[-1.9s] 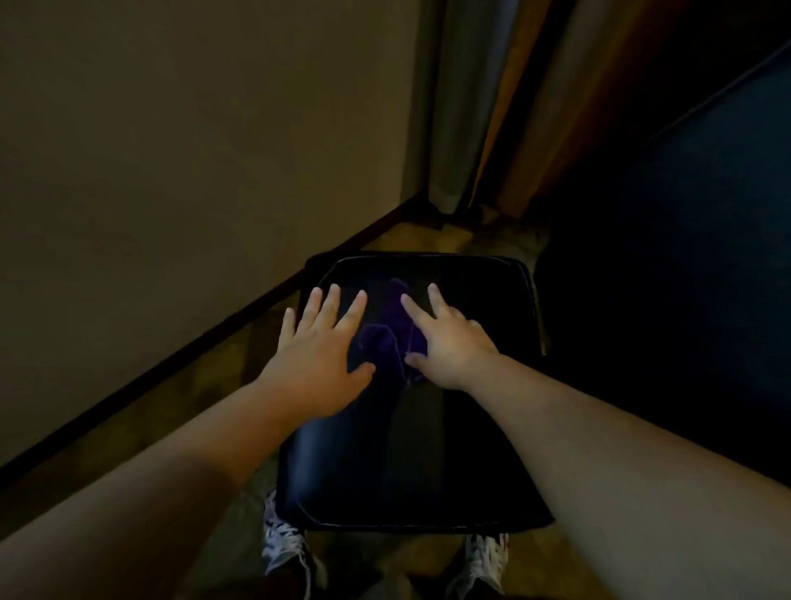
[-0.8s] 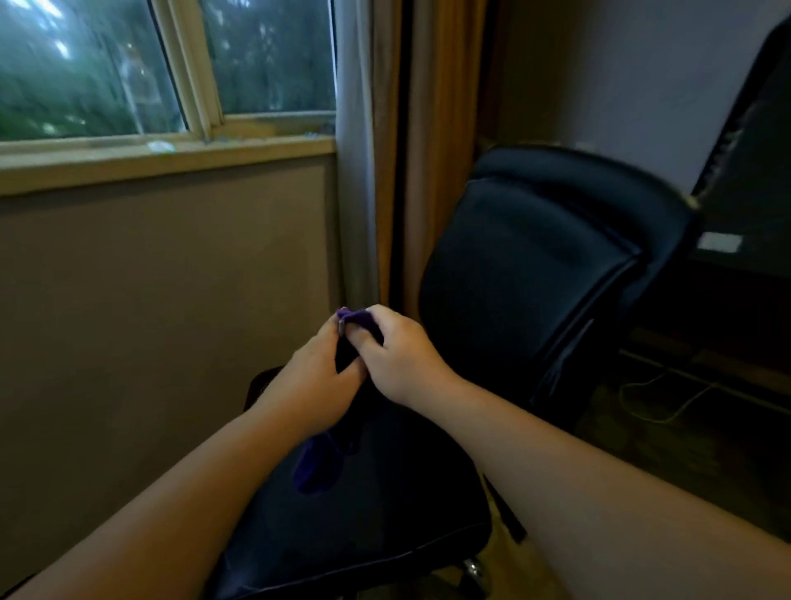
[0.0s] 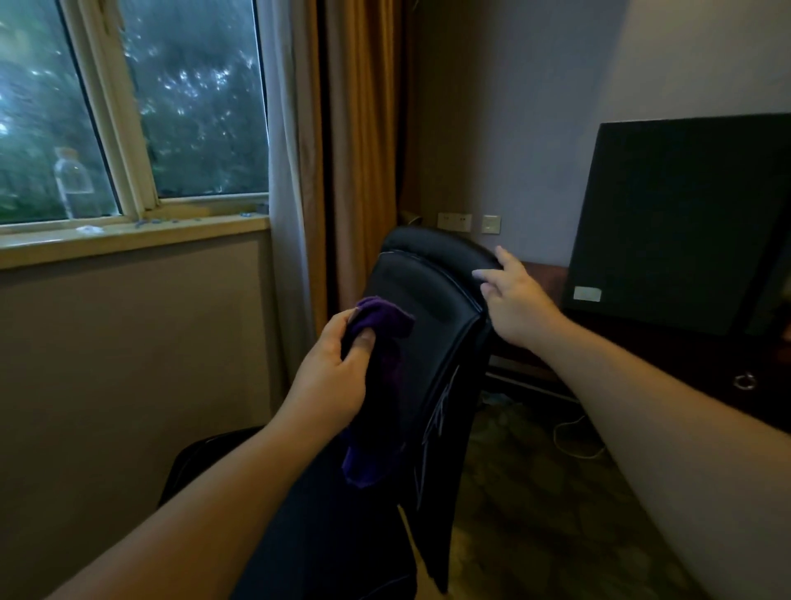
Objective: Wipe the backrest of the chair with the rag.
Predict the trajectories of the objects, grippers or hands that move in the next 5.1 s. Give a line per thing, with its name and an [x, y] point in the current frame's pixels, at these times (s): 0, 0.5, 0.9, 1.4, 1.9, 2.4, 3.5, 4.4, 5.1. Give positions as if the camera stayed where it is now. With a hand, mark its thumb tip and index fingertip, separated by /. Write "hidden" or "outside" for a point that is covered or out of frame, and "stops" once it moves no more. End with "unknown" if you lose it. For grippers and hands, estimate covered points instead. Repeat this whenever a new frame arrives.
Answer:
purple rag: [377, 386] [404, 411] [412, 464] [408, 421] [369, 503] [408, 483] [382, 466] [397, 557] [383, 463]
black leather swivel chair: [383, 452] [381, 481] [368, 500] [378, 488] [356, 485] [353, 492] [346, 495] [339, 504] [331, 520]
left hand: [370, 325]/[377, 308] [412, 336]/[401, 313] [435, 357]/[435, 348] [445, 320]/[440, 318] [389, 462]/[388, 444] [423, 402]/[421, 404] [398, 479]/[402, 478] [398, 477]/[397, 465] [393, 472]/[391, 447]
right hand: [484, 286]/[473, 276] [480, 278]/[483, 257] [426, 258]/[444, 315] [432, 260]/[444, 319] [444, 255]/[457, 311] [442, 258]/[456, 313] [441, 255]/[451, 310] [441, 259]/[450, 316] [446, 332]/[495, 311]

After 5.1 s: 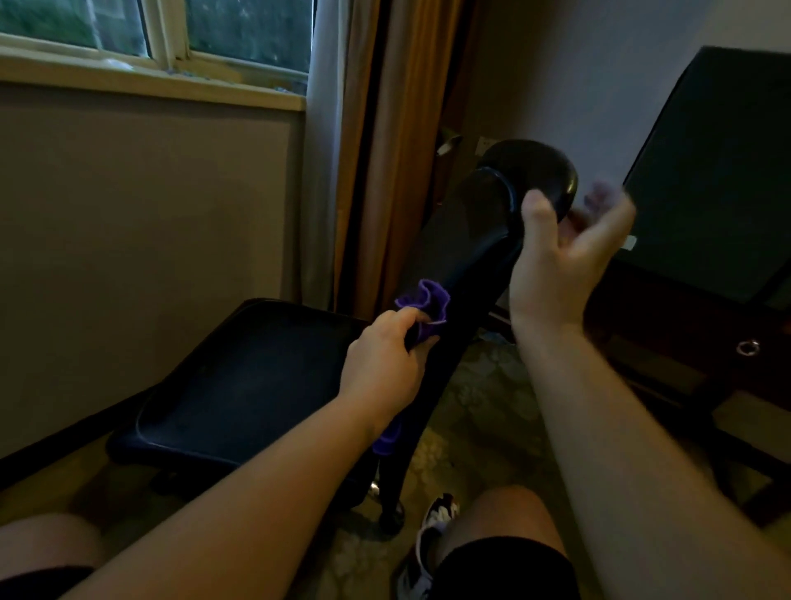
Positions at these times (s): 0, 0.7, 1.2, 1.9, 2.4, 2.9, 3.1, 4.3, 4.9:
purple rag: [420, 332] [428, 366] [381, 387] [398, 371] [382, 430] [390, 350] [398, 355] [392, 322] [361, 420]
black leather swivel chair: [371, 365] [376, 350] [381, 349] [371, 349] [377, 356] [373, 364] [372, 364] [357, 368] [362, 370]
left hand: [434, 335]/[435, 314] [449, 334]/[442, 315] [407, 392]/[397, 385] [417, 382]/[406, 364] [396, 432]/[385, 451] [414, 356]/[414, 356] [417, 366]/[411, 361] [419, 343]/[415, 338] [376, 427]/[384, 434]
right hand: [534, 194]/[588, 182] [461, 293]/[470, 301] [457, 300]/[465, 305] [458, 295]/[465, 306] [457, 299]/[464, 303] [455, 300]/[462, 307] [455, 299]/[462, 307] [435, 309]/[444, 321] [432, 309]/[442, 324]

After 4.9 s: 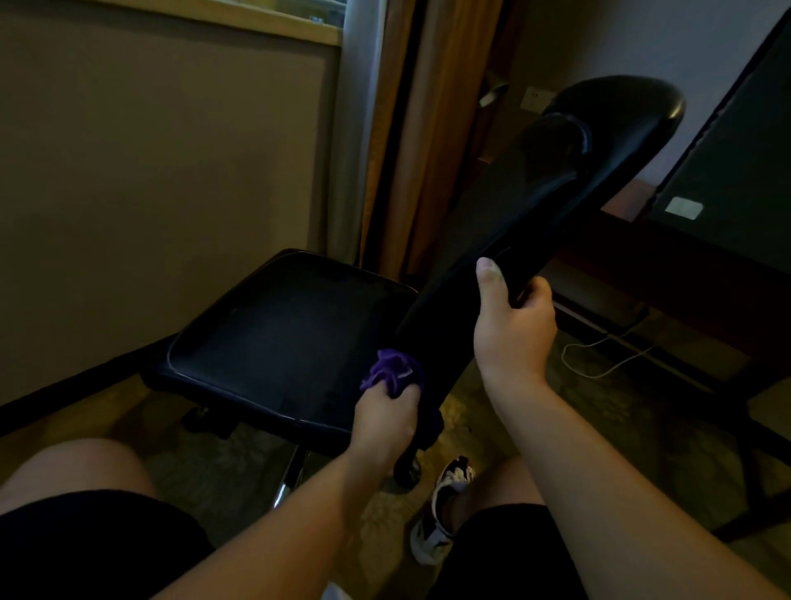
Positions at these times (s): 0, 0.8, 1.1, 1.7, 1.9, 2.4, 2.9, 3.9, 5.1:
purple rag: [395, 376] [401, 379] [394, 379] [472, 230] [503, 182] [433, 288] [507, 178] [481, 261] [383, 389]
black leather swivel chair: [408, 322] [406, 317] [407, 319] [393, 305] [391, 299] [392, 308] [385, 308] [384, 311] [403, 320]
left hand: [411, 384]/[419, 392] [413, 386]/[419, 389] [413, 391]/[416, 394] [490, 255]/[499, 253] [517, 218]/[521, 220] [450, 311]/[455, 310] [516, 216]/[522, 211] [477, 284]/[485, 270] [400, 404]/[402, 409]
right hand: [490, 260]/[499, 278] [488, 261]/[495, 279] [486, 262]/[493, 278] [523, 256]/[486, 279] [524, 257]/[483, 282] [513, 255]/[475, 286] [519, 257]/[477, 286] [519, 261]/[484, 279] [518, 259]/[485, 299]

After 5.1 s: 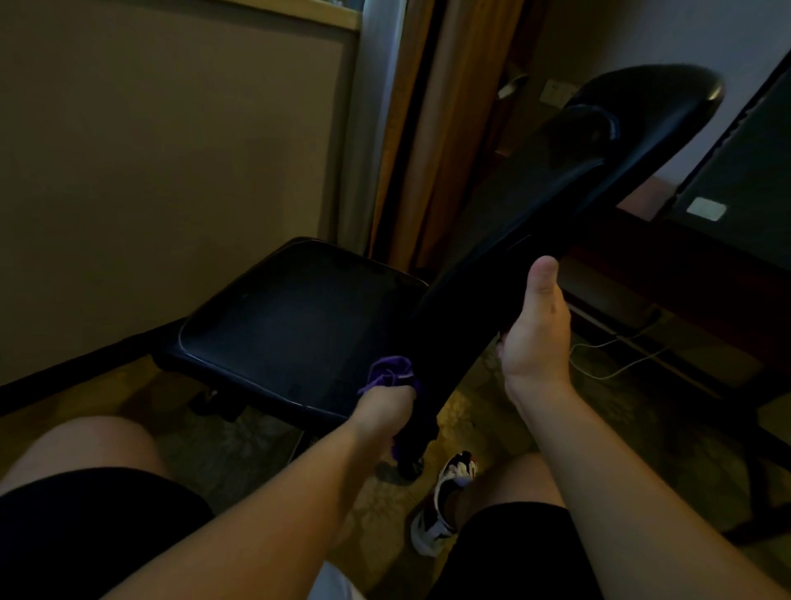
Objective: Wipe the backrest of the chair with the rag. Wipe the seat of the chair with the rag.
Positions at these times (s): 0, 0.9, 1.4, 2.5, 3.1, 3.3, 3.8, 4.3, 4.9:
purple rag: [393, 381] [389, 380] [416, 334] [459, 288] [499, 260] [428, 294] [422, 349] [418, 378] [407, 339]
black leather swivel chair: [418, 312] [417, 310] [413, 305] [401, 303] [404, 309] [420, 318] [428, 309] [428, 309] [410, 301]
left hand: [409, 396]/[411, 401] [421, 397]/[414, 376] [460, 337]/[473, 327] [476, 305]/[483, 294] [497, 268]/[504, 248] [433, 286]/[441, 273] [414, 372]/[433, 350] [361, 353]/[350, 320] [348, 379]/[346, 346]
right hand: [542, 253]/[503, 293] [539, 260]/[498, 298] [534, 264]/[490, 305] [545, 259]/[502, 272] [570, 264]/[521, 288] [570, 273]/[535, 297] [428, 345]/[434, 332] [422, 385]/[424, 362] [406, 338]/[418, 329]

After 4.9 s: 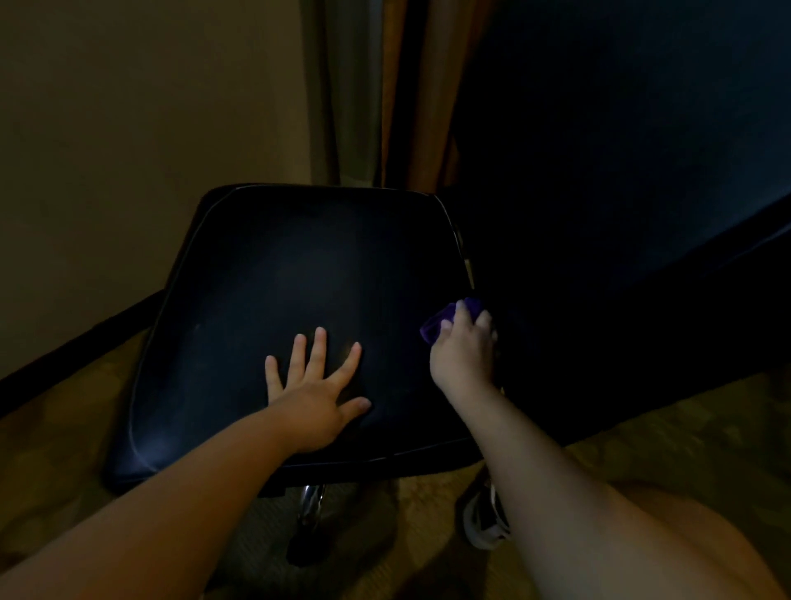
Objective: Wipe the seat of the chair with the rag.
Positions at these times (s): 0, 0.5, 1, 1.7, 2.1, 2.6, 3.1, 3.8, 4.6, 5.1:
purple rag: [450, 319] [454, 287] [469, 318] [454, 270] [482, 360] [435, 410] [476, 404] [487, 374] [489, 338] [501, 355]
black leather swivel chair: [457, 278] [456, 265] [448, 264] [442, 263] [469, 290] [484, 313] [502, 316] [490, 304] [468, 295] [471, 292]
left hand: [366, 397]/[358, 342] [377, 399]/[364, 343] [378, 397]/[363, 342] [385, 394]/[369, 342] [388, 394]/[369, 343] [318, 416]/[332, 368] [324, 418]/[336, 369] [337, 417]/[346, 367] [345, 420]/[361, 378] [352, 419]/[360, 370]
right hand: [449, 320]/[463, 301] [439, 289]/[455, 271] [448, 333]/[464, 305] [444, 278]/[451, 256] [474, 382]/[477, 344] [411, 439]/[400, 388] [467, 424]/[473, 378] [513, 360]/[529, 364] [502, 372]/[491, 361] [505, 418]/[511, 384]

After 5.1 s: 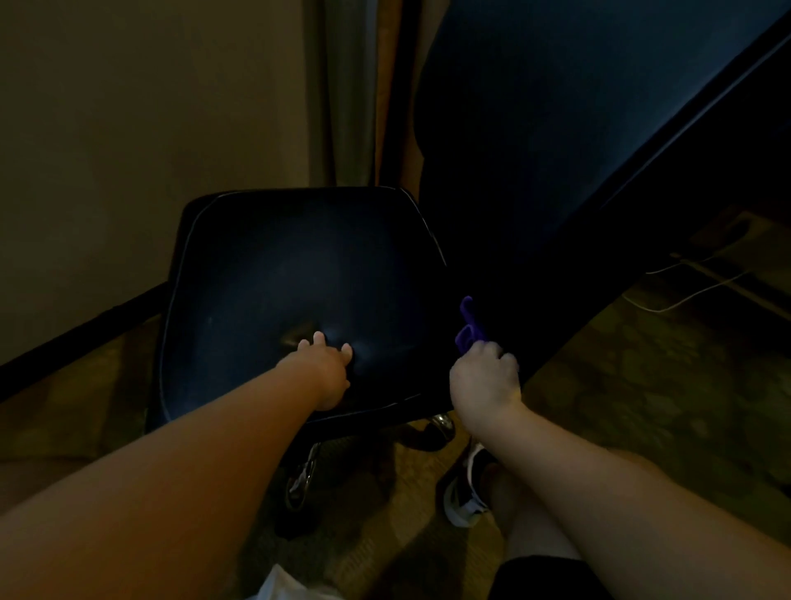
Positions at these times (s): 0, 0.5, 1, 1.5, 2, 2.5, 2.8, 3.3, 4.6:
purple rag: [470, 329] [448, 349] [441, 343] [404, 346] [426, 325] [430, 323] [420, 332] [328, 374] [419, 376]
black leather swivel chair: [439, 266] [437, 266] [435, 267] [432, 273] [412, 272] [395, 271] [397, 268] [390, 268] [369, 269]
left hand: [339, 382]/[347, 342] [338, 381]/[345, 341] [338, 380]/[348, 341] [351, 378]/[357, 338] [240, 355]/[246, 332] [231, 375]/[142, 372] [245, 393]/[203, 401] [258, 402]/[204, 406] [311, 421]/[282, 428]
right hand: [472, 383]/[479, 355] [429, 398]/[436, 355] [465, 380]/[458, 344] [370, 420]/[377, 378] [444, 361]/[443, 327] [438, 358]/[445, 329] [415, 376]/[424, 347] [366, 420]/[348, 393] [427, 357]/[424, 338]

